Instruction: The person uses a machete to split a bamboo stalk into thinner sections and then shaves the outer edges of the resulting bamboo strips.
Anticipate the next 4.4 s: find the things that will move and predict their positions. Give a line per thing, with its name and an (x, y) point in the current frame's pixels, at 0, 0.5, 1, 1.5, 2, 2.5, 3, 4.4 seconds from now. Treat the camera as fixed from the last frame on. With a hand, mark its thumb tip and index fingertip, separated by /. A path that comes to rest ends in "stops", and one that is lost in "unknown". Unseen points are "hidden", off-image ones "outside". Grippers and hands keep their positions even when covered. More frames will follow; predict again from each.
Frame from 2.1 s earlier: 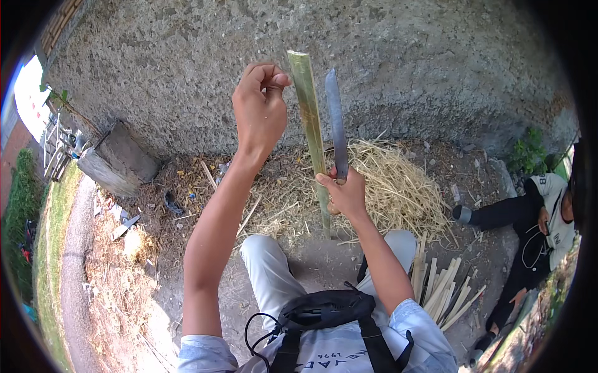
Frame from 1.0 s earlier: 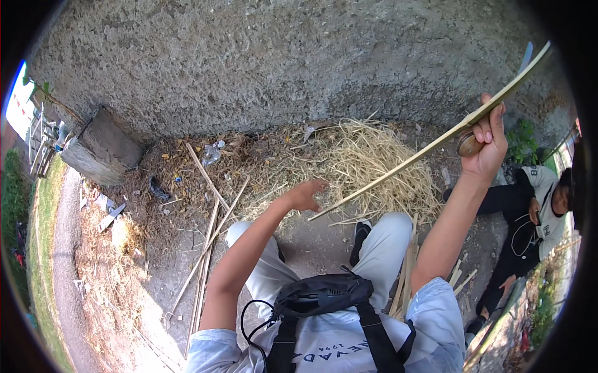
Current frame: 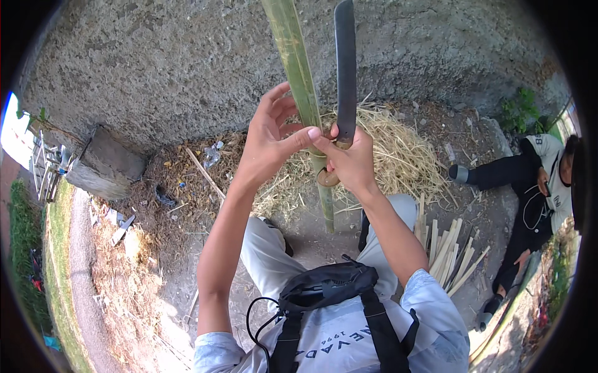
split bamboo strip: (308, 112) (285, 123) (286, 120) (286, 121) (273, 118) (265, 113) (267, 107) (271, 112)
machete with wooden handle: (347, 98) (313, 116) (353, 164) (348, 183) (349, 186) (344, 189) (339, 157) (287, 130)
left hand: (321, 131)/(291, 86) (298, 90)/(278, 73) (290, 84)/(277, 68) (278, 100)/(279, 67) (250, 56)/(255, 43) (187, 34)/(225, 41) (211, 9)/(221, 22) (209, 14)/(231, 28)
right hand: (315, 139)/(331, 138) (301, 166)/(314, 161) (343, 192)/(351, 191) (336, 197)/(341, 198) (339, 197)/(343, 200) (338, 197)/(340, 201) (343, 163)/(338, 175) (300, 155)/(301, 170)

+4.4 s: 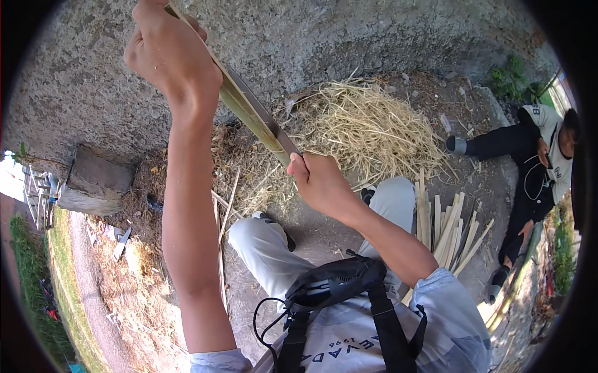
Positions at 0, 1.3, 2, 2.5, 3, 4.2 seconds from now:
split bamboo strip: (247, 114) (238, 109) (221, 131) (215, 150) (214, 156) (216, 155)
machete with wooden handle: (271, 126) (279, 148) (299, 177) (294, 188) (300, 198) (319, 205)
left hand: (149, 8)/(180, 18) (131, 20)/(154, 33) (98, 58)/(116, 81) (79, 87)/(93, 111) (74, 93)/(86, 118) (76, 92)/(87, 114)
right hand: (289, 153)/(293, 170) (300, 172)/(306, 185) (304, 189)/(309, 198) (301, 200)/(305, 206) (305, 207)/(311, 213) (318, 214)/(324, 220)

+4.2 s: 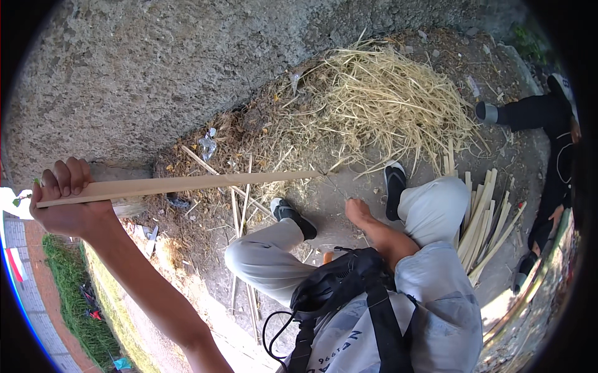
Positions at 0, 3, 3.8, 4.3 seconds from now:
split bamboo strip: (192, 183) (177, 278) (172, 220) (193, 167)
machete with wooden handle: (338, 189) (347, 93) (365, 142) (366, 137)
left hand: (38, 182)/(54, 197) (76, 360)/(76, 361) (18, 187)/(40, 200) (46, 111)/(64, 129)
right hand: (338, 200)/(344, 206) (349, 114)/(356, 115) (364, 160)/(367, 161) (358, 151)/(361, 152)

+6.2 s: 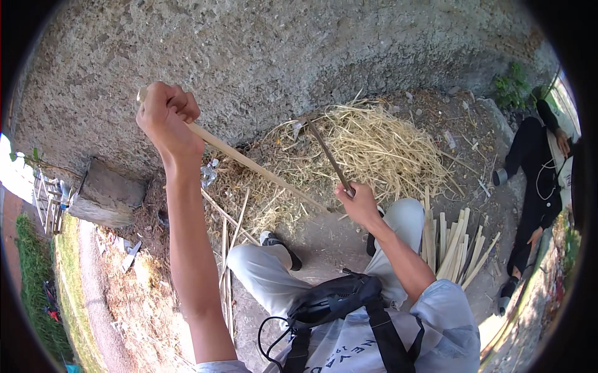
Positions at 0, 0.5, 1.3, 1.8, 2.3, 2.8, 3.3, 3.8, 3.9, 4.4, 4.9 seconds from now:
split bamboo strip: (238, 157) (247, 155) (254, 149) (247, 152) (249, 162) (241, 166) (241, 168) (242, 168) stops
machete with wooden handle: (337, 170) (359, 124) (308, 195) (268, 168) (296, 195) (292, 201) (286, 186) (300, 198) (289, 188) (285, 196) (285, 197)
left hand: (166, 85)/(161, 111) (188, 103)/(178, 105) (184, 87)/(174, 100) (173, 96)/(164, 106) (173, 118)/(162, 122) (160, 118)/(152, 122) (159, 128)/(149, 130) (160, 125)/(150, 128) (165, 122)/(154, 125) (156, 120)/(146, 124) (158, 121)/(149, 124)
right hand: (337, 190)/(341, 193) (332, 172)/(329, 168) (319, 200)/(316, 220) (298, 191)/(294, 216) (307, 200)/(306, 223) (301, 210)/(304, 227) (300, 202)/(303, 225) (307, 201)/(312, 226) (307, 201)/(309, 226) (304, 214)/(307, 229) (305, 225)/(315, 231)

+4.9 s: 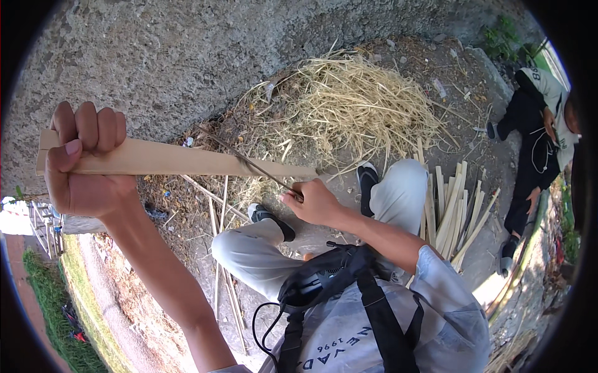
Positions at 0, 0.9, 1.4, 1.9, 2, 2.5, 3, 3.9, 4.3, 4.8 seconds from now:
split bamboo strip: (187, 161) (183, 173) (187, 167) (195, 163) (196, 163) (202, 171) (191, 183) (196, 176) (198, 168) (198, 162)
machete with wooden handle: (262, 171) (296, 180) (298, 180) (302, 184) (299, 183) (301, 183) (308, 185) (318, 189) (326, 187) (316, 178)
left hand: (72, 147)/(69, 151) (73, 173)/(69, 171) (75, 165)/(69, 163) (73, 162)/(67, 161) (73, 161)/(67, 158) (72, 186)/(64, 172) (74, 212)/(62, 195) (69, 195)/(61, 184) (68, 184)/(59, 170) (68, 144)/(68, 166)
right hand: (288, 199)/(300, 203) (298, 199)/(310, 203) (298, 201)/(307, 205) (303, 202)/(312, 206) (306, 203)/(311, 204) (304, 200)/(310, 203) (304, 199)/(313, 204) (315, 207)/(320, 214) (326, 210)/(330, 214) (310, 188)/(322, 200)

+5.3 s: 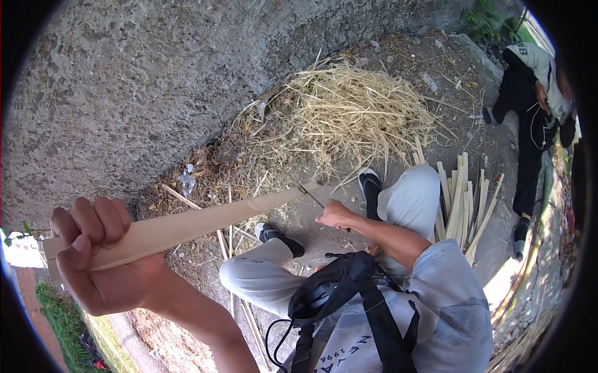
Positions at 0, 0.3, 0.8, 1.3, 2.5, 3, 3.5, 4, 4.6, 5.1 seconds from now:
split bamboo strip: (196, 223) (203, 221) (201, 213) (202, 205) (197, 193) (192, 205) (200, 218) (192, 245) (149, 185) (154, 170)
machete with wooden handle: (315, 200) (280, 201) (295, 200) (315, 199) (312, 203) (320, 206) (316, 203) (331, 193) (177, 132) (206, 119)
left hand: (77, 240)/(82, 256) (78, 247)/(80, 256) (75, 239)/(74, 244) (73, 220)/(70, 228) (69, 190)/(70, 208) (72, 203)/(76, 226) (58, 227)/(69, 254) (54, 272)/(58, 253) (41, 119)/(72, 111) (66, 79)/(91, 84)
right hand: (310, 221)/(329, 226) (297, 223)/(309, 222) (307, 221)/(319, 223) (317, 221)/(325, 225) (310, 219)/(319, 224) (313, 219)/(324, 228) (322, 217)/(332, 219) (332, 201)/(339, 217) (193, 146)/(181, 130) (206, 131)/(211, 119)

